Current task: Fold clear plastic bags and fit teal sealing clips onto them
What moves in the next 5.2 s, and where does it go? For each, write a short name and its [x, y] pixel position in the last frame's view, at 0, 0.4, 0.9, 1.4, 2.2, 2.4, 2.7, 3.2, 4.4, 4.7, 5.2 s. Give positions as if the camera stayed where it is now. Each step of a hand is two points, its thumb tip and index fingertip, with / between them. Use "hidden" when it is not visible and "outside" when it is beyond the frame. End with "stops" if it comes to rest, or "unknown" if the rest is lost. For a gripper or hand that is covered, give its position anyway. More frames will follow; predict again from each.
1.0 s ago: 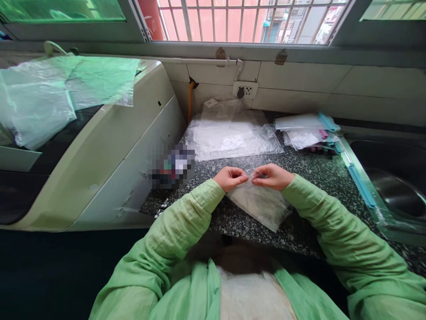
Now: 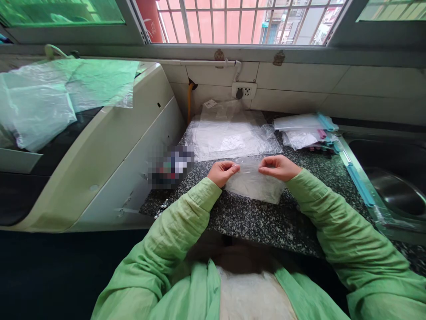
small clear plastic bag: [254, 181] [255, 179] [253, 182] [253, 176] [256, 178] [254, 181] [256, 187] [255, 188] [251, 186] [247, 194] [248, 187]
left hand: [244, 167]/[239, 171] [243, 166]/[239, 173] [248, 171]/[239, 177] [243, 165]/[238, 170] [245, 167]/[241, 173] [246, 167]/[241, 158] [247, 170]/[247, 174] [253, 182]/[248, 185] [245, 166]/[247, 168] [254, 177]/[247, 181] [249, 170]/[244, 174]

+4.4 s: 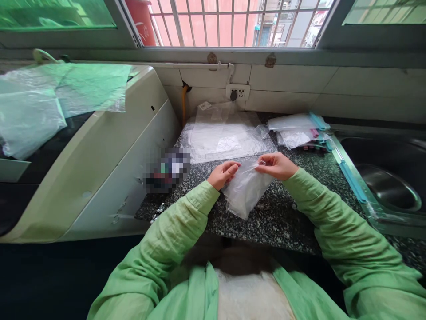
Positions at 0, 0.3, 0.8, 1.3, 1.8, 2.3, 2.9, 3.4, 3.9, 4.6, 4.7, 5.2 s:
small clear plastic bag: [247, 187] [244, 195] [244, 188] [247, 183] [246, 196] [242, 186] [239, 184] [239, 185] [238, 189] [238, 192] [238, 191] [238, 188]
left hand: [241, 167]/[242, 168] [249, 177]/[243, 181] [244, 171]/[240, 175] [241, 168]/[240, 173] [245, 169]/[240, 170] [236, 163]/[232, 167] [225, 155]/[228, 161] [236, 164]/[230, 166] [237, 168]/[233, 161] [237, 164]/[233, 165] [235, 163]/[231, 162] [235, 162]/[228, 161]

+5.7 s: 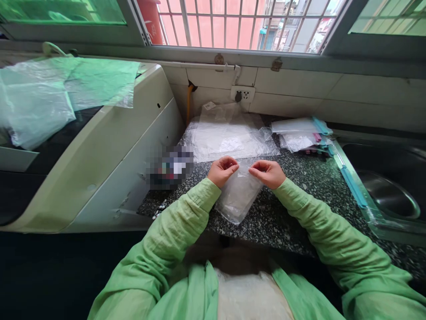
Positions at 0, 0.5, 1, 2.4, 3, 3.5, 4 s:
teal sealing clip: [353, 187] [353, 187] [353, 187] [348, 168] [306, 156] [247, 171] [246, 176]
left hand: [243, 166]/[237, 166] [242, 163]/[237, 164] [247, 171]/[242, 174] [243, 173]/[237, 177] [241, 171]/[238, 175] [241, 170]/[235, 175] [240, 166]/[235, 173]
right hand: [247, 169]/[250, 172] [247, 171]/[248, 174] [250, 169]/[251, 173] [348, 188]/[358, 192] [311, 166]/[313, 167] [256, 177]/[258, 177] [253, 182]/[255, 180]

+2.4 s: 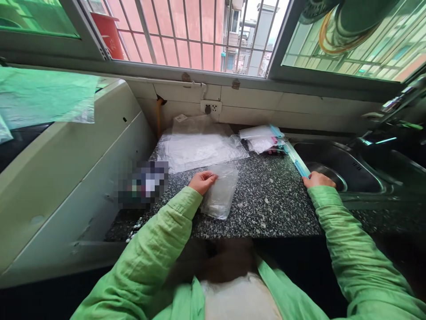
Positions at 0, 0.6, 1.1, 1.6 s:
teal sealing clip: [298, 161] [266, 155] [221, 173] [221, 177]
right hand: [301, 177]/[308, 179] [272, 163]/[274, 163] [231, 179]/[233, 178] [230, 183]/[232, 182]

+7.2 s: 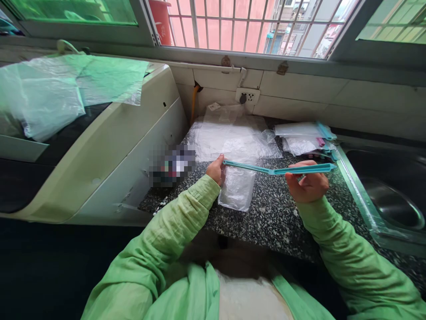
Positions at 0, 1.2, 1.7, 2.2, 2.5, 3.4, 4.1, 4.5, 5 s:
teal sealing clip: [273, 172] [272, 166] [272, 164] [273, 164] [273, 165] [275, 173] [276, 175] [290, 167] [275, 172]
right hand: [286, 172]/[289, 171] [295, 168]/[293, 165] [295, 166]/[292, 164] [295, 166]/[293, 164] [294, 167]/[292, 164] [269, 175]/[271, 171] [268, 176]/[271, 173] [281, 167]/[283, 164] [266, 171]/[268, 169]

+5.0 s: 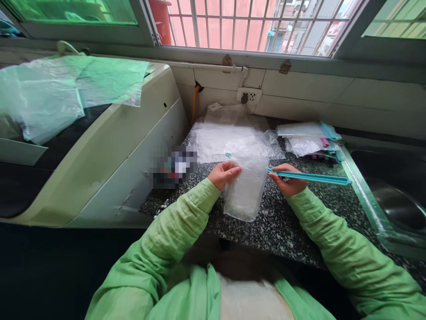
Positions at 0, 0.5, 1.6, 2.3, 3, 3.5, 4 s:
teal sealing clip: [278, 173] [279, 176] [275, 179] [272, 176] [267, 177] [255, 173] [249, 171]
right hand: [269, 173]/[271, 170] [272, 176]/[274, 174] [270, 180]/[271, 177] [277, 180]/[278, 174] [273, 184]/[273, 177] [269, 184]/[268, 177] [267, 184]/[263, 176]

